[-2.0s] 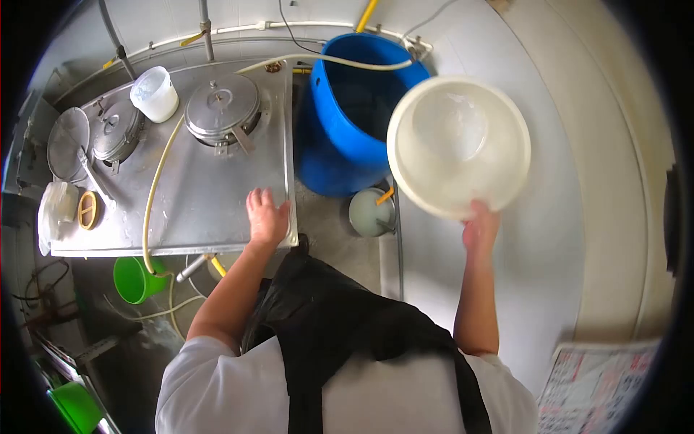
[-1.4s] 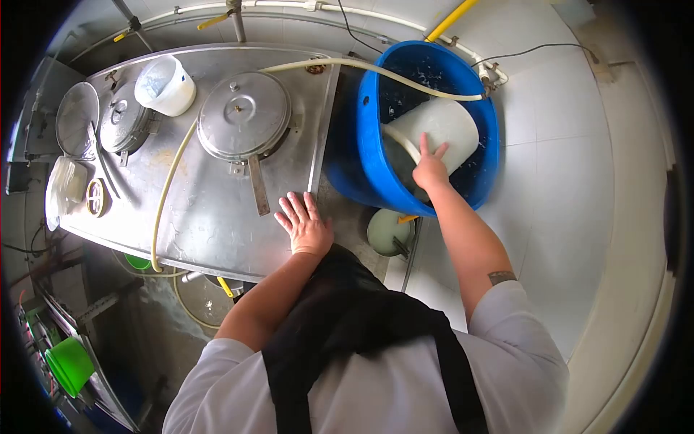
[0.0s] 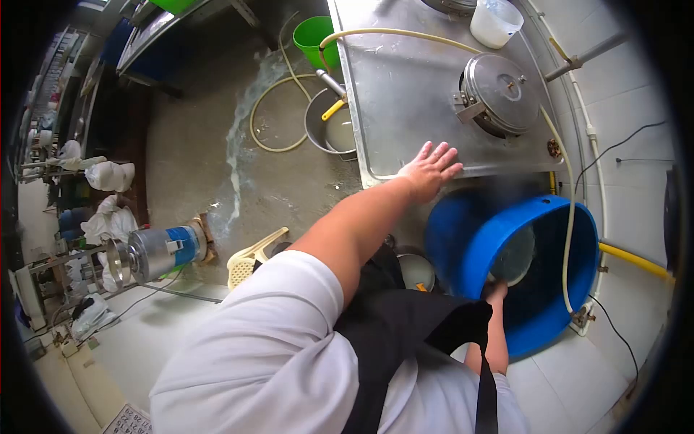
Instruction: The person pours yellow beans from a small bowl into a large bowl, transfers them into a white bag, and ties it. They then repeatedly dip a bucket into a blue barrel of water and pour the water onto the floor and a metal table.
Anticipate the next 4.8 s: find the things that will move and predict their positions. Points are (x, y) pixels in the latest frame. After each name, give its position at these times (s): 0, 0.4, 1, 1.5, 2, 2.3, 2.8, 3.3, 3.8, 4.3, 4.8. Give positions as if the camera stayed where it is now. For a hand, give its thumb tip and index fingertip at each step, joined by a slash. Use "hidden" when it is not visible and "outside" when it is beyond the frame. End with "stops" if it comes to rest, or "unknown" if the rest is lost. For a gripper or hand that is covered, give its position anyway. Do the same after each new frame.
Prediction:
white plastic bucket: (512, 256) (509, 282) (435, 332) (390, 297) (532, 302) (516, 294) (526, 270) (510, 256) (519, 288) (505, 311) (219, 246)
left hand: (438, 183)/(458, 162) (325, 230)/(329, 206) (271, 240)/(268, 239) (276, 247)/(275, 242) (245, 246)/(246, 244) (253, 247)/(252, 241) (270, 271)/(265, 263) (265, 262)/(261, 255) (308, 247)/(303, 245) (404, 264)/(414, 261) (213, 253)/(235, 244)
right hand: (502, 270)/(496, 268) (501, 309)/(504, 312) (458, 333)/(482, 311) (393, 252)/(417, 236) (538, 341)/(541, 339) (514, 300)/(525, 303) (507, 270)/(520, 272) (500, 277)/(500, 275) (512, 307)/(511, 302) (540, 369)/(560, 348) (204, 258)/(205, 234)

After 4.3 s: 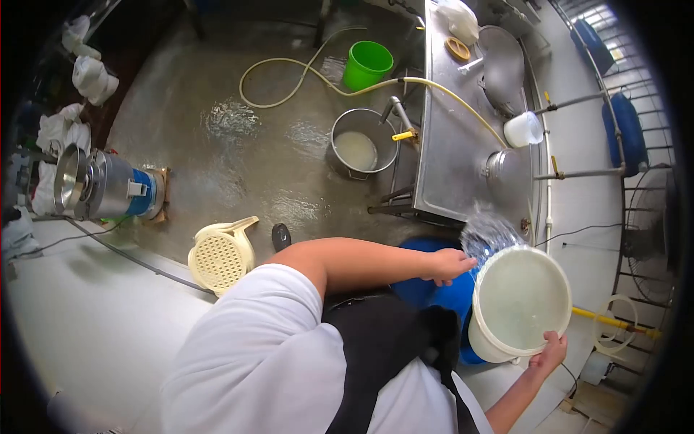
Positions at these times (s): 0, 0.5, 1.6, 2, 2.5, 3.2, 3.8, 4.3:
white plastic bucket: (519, 304) (322, 196) (346, 187) (293, 199) (183, 181) (287, 190) (149, 259) (156, 231)
left hand: (474, 260)/(465, 265) (264, 205)/(293, 205) (359, 219)/(361, 215) (262, 171)/(261, 181) (224, 182)/(220, 183) (225, 185)/(232, 189) (121, 256)/(126, 259) (174, 224)/(174, 228)
right hand: (549, 333)/(555, 322) (359, 197)/(363, 173) (395, 177)/(391, 178) (345, 185)/(342, 197) (340, 213)/(342, 208) (346, 160)/(326, 167) (259, 153)/(266, 145) (345, 123)/(356, 125)

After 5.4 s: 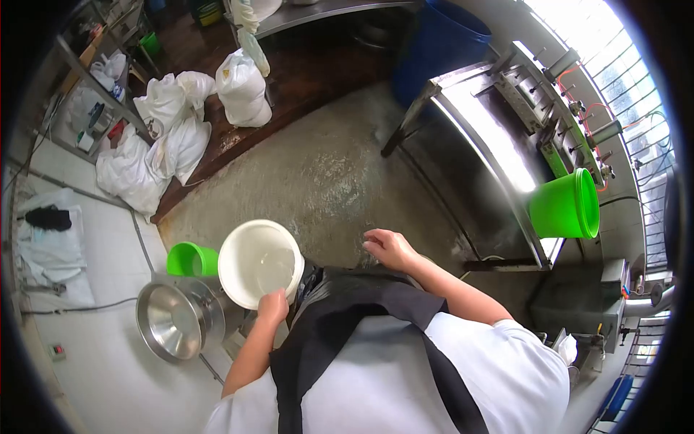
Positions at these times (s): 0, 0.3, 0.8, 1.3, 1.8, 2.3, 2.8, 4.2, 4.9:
white plastic bucket: (261, 264) (330, 104) (379, 37) outside outside outside (454, 18) (451, 24) (453, 25)
white cut-jug scoop: hidden hidden hidden hidden hidden hidden outside hidden (450, 29)
left hand: (284, 296)/(282, 296) (318, 184)/(317, 186) (327, 82)/(321, 82) (328, 31)/(323, 34) (357, 5)/(354, 7) (397, 1)/(394, 2) outside (440, 1)/(438, 1) (435, 3)/(436, 3)
right hand: (367, 243)/(369, 233) (350, 147)/(354, 145) (384, 94)/(380, 92) (394, 43)/(395, 45) outside (456, 16)/(457, 11) (445, 40)/(447, 39) (443, 41)/(451, 46) (445, 61)/(450, 68)

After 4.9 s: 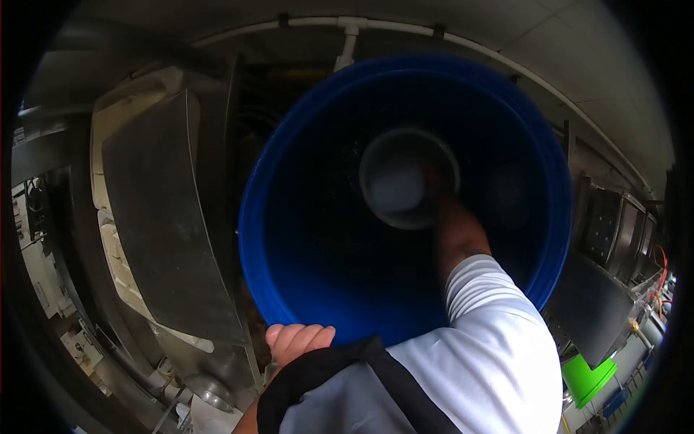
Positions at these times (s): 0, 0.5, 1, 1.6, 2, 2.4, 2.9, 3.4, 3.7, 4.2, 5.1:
white cut-jug scoop: (397, 187) (396, 238) (370, 282) (432, 240) (382, 261) (347, 266) (349, 358) outside outside (321, 416) (305, 412)
left hand: (329, 337)/(330, 328) (348, 341)/(332, 328) (335, 351)/(323, 339) (332, 356)/(319, 346) (337, 352)/(320, 340) (336, 367)/(321, 356) (338, 423)/(319, 424) (338, 427)/(330, 418) outside (295, 409)/(291, 406) outside/(313, 429)
right hand: (410, 175)/(422, 159) (386, 203)/(397, 177) (356, 280)/(356, 264) (401, 262)/(402, 253) (373, 267)/(370, 255) (342, 273)/(344, 251) (356, 362)/(357, 346) outside outside outside outside

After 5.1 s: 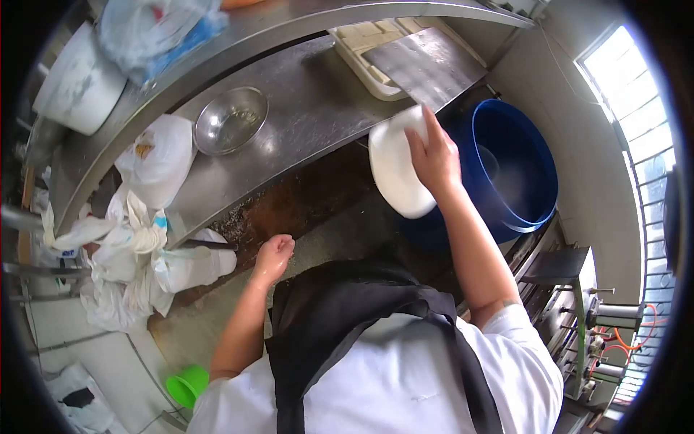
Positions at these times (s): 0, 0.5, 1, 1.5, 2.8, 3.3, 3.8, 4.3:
white plastic bucket: (488, 165) (488, 165) (477, 159) (476, 168) (577, 184) (461, 341) (336, 389) outside
white cut-jug scoop: (403, 162) (336, 68) (336, 68) (336, 68) hidden hidden hidden hidden
left hand: (293, 240)/(293, 239) (378, 177)/(371, 172) (493, 118)/(492, 107) (497, 122)/(499, 118) (595, 108)/(592, 126) (518, 278)/(503, 292) (388, 354)/(369, 347) (444, 401)/(428, 402)
right hand: (410, 132)/(425, 107) (425, 72)/(431, 59) (492, 154)/(496, 161) (479, 166)/(482, 159) (587, 246)/(587, 251) (441, 402)/(444, 397) outside outside

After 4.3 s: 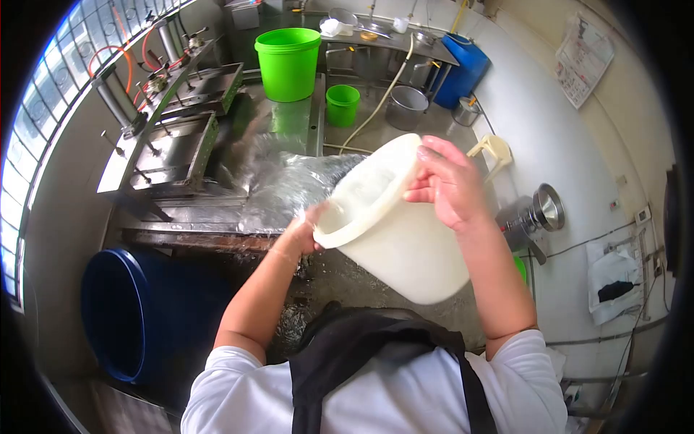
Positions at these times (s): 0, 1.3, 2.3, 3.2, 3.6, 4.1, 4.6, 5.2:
white plastic bucket: (396, 220) (506, 293) (416, 159) (481, 96) (494, 107) (497, 78) (474, 42) (464, 63)
left hand: (324, 199)/(336, 210) (533, 293)/(529, 295) (403, 147)/(396, 154) (484, 99)/(484, 98) (459, 78)/(454, 79) (464, 67)/(460, 67) (462, 57)/(457, 56) (460, 59)/(446, 53)
right hand: (419, 150)/(418, 144) (507, 333)/(496, 329) (479, 186)/(479, 189) (494, 102)/(490, 105) (504, 109)/(503, 111) (504, 78)/(504, 80) (487, 42)/(487, 42) (457, 61)/(457, 58)

